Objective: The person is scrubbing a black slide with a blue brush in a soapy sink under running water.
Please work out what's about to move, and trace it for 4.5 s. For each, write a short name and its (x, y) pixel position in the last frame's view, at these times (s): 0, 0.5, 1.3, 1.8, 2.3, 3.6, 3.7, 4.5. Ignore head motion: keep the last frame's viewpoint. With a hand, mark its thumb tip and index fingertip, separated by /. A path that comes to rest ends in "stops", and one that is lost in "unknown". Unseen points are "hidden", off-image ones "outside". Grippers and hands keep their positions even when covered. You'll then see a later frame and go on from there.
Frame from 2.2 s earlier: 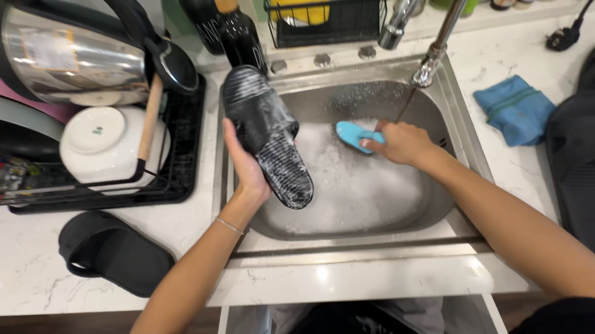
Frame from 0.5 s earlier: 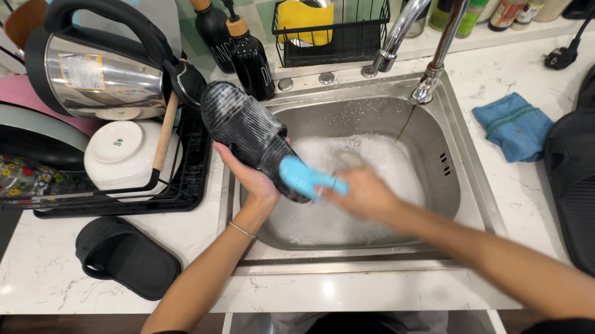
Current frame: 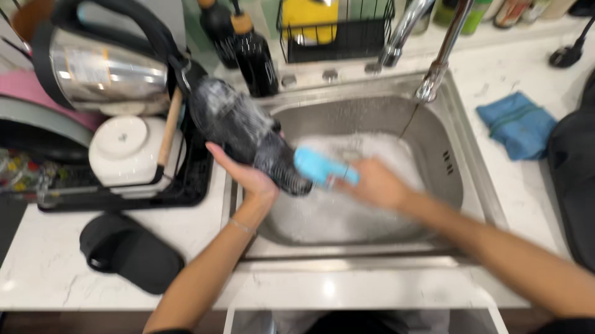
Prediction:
black slide sandal: (247, 135) (249, 139) (273, 138) (279, 145) (272, 143) (265, 138) (272, 144) (292, 146)
blue scrub brush: (322, 168) (317, 175) (313, 174) (318, 174) (312, 178) (311, 172) (310, 173) (323, 173)
left hand: (209, 148)/(234, 118) (210, 154)/(225, 127) (238, 137)/(273, 118) (248, 145)/(279, 122) (239, 145)/(266, 121) (230, 142)/(258, 118) (238, 147)/(252, 126) (259, 138)/(294, 125)
right hand: (329, 185)/(344, 184) (328, 190)/(345, 189) (318, 192)/(338, 195) (319, 192)/(344, 201) (317, 197)/(336, 206) (315, 187)/(336, 204) (314, 186)/(337, 203) (323, 183)/(341, 199)

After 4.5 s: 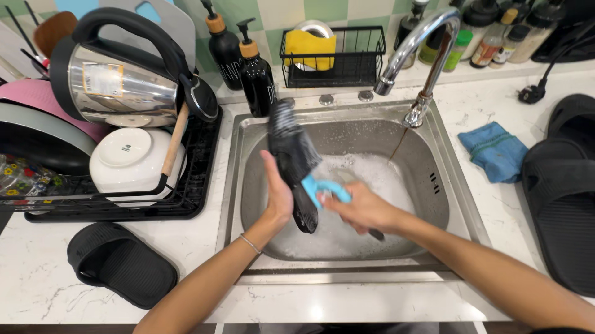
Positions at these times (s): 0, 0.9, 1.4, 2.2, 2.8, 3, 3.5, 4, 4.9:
black slide sandal: (293, 164) (295, 174) (306, 192) (304, 193) (305, 197) (308, 197) (307, 197) (306, 196) (305, 193)
blue scrub brush: (321, 190) (358, 170) (347, 174) (345, 187) (348, 185) (326, 228) (345, 192) (347, 180) (351, 165)
left hand: (263, 155)/(295, 146) (272, 155)/(294, 154) (306, 160)/(321, 175) (307, 160)/(308, 168) (315, 166)/(310, 170) (324, 167)/(311, 167) (321, 167)/(307, 166) (317, 167)/(309, 169) (310, 163)/(310, 167)
right hand: (321, 199)/(337, 215) (367, 176)/(377, 176) (355, 185)/(369, 169) (352, 197)/(382, 184) (351, 190)/(383, 180) (337, 229)/(367, 212) (349, 204)/(381, 190) (352, 192)/(389, 177) (352, 175)/(380, 169)

